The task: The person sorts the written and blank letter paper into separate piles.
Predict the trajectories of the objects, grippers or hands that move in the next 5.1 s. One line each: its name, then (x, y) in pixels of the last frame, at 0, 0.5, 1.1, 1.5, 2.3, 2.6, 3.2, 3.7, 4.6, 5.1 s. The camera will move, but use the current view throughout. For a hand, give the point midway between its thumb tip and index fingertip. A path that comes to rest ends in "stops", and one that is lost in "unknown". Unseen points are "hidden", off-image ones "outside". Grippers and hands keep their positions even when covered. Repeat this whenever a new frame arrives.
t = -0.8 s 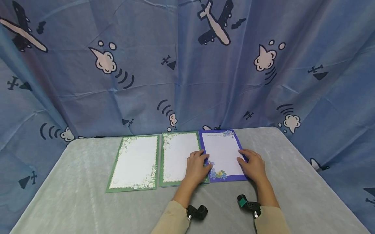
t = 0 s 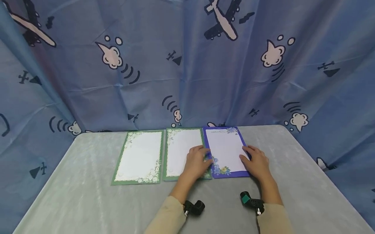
green-bordered blank letter sheet: (185, 153) (185, 153) (185, 153) (185, 153) (186, 152) (186, 152) (188, 151) (190, 148) stops
left hand: (216, 155) (190, 150) (178, 151) (177, 153) (178, 154) (177, 154) (179, 152) (180, 149) (181, 146) (179, 146)
right hand: (248, 151) (244, 145) (218, 147) (210, 154) (209, 155) (210, 153) (212, 151) (214, 149) (217, 145) (216, 146)

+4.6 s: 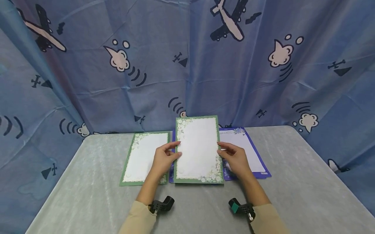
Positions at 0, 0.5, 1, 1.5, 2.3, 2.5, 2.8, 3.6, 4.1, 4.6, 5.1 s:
green-bordered blank letter sheet: (198, 149) (197, 150) (196, 149) (194, 145) (172, 137) (164, 137) (158, 146) (149, 150) (147, 155) stops
left hand: (187, 148) (186, 147) (185, 147) (182, 143) (160, 136) (152, 136) (145, 137) (140, 144) (139, 147) (138, 150) (140, 152)
right hand: (223, 147) (222, 147) (221, 147) (222, 143) (204, 134) (197, 133) (189, 133) (176, 143) (173, 149) (171, 152) (171, 154)

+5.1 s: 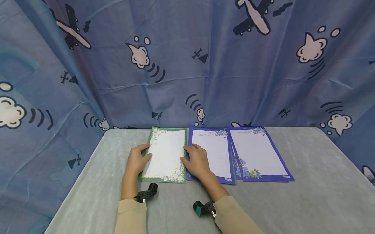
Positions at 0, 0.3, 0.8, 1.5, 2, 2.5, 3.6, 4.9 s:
left hand: (157, 148) (157, 148) (156, 148) (165, 143) (191, 147) (200, 151) (200, 152) (202, 143)
right hand: (188, 152) (187, 153) (186, 154) (200, 149) (222, 150) (233, 152) (235, 150) (243, 143)

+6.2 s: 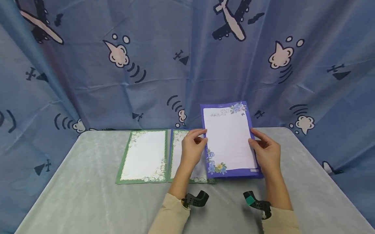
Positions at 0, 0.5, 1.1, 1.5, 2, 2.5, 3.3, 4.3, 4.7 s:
purple-bordered written letter sheet: (230, 139) (235, 143) (236, 151) (233, 154) (234, 154) (238, 149) stops
left hand: (213, 134) (220, 141) (224, 151) (223, 155) (228, 159) (229, 159) (228, 157) (188, 155) (187, 155)
right hand: (258, 133) (263, 137) (261, 146) (258, 149) (256, 151) (250, 152) (249, 151) (216, 151) (214, 153)

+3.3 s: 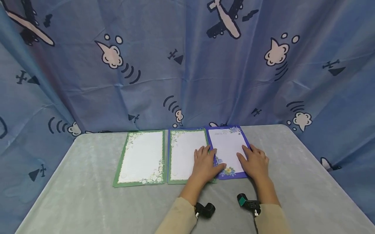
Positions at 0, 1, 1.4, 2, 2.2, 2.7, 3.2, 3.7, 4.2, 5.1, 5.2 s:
green-bordered blank letter sheet: (188, 155) (188, 155) (188, 155) (190, 152) (190, 152) (190, 150) (190, 150) (190, 147) (189, 145) (182, 144) (181, 144)
left hand: (226, 156) (186, 155) (184, 155) (185, 155) (185, 155) (183, 150) (179, 147) (178, 143) (175, 139) (171, 138) (170, 137)
right hand: (247, 149) (214, 150) (212, 153) (213, 151) (213, 150) (214, 148) (215, 146) (217, 143) (217, 141) (213, 141) (212, 141)

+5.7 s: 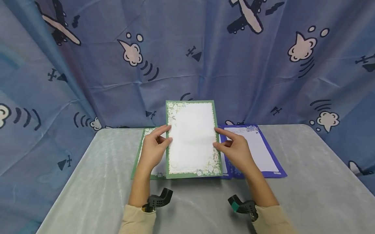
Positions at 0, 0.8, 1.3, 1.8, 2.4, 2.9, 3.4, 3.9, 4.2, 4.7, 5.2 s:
green-bordered blank letter sheet: (192, 138) (172, 136) (165, 139) (161, 146) (161, 152) stops
left hand: (178, 132) (157, 131) (152, 134) (150, 139) (151, 144) (152, 146) (151, 147) (151, 147) (151, 143) (178, 140) (194, 148)
right hand: (220, 136) (200, 127) (190, 133) (185, 142) (183, 148) (182, 151) (181, 152) (179, 152) (183, 149) (202, 145) (225, 148)

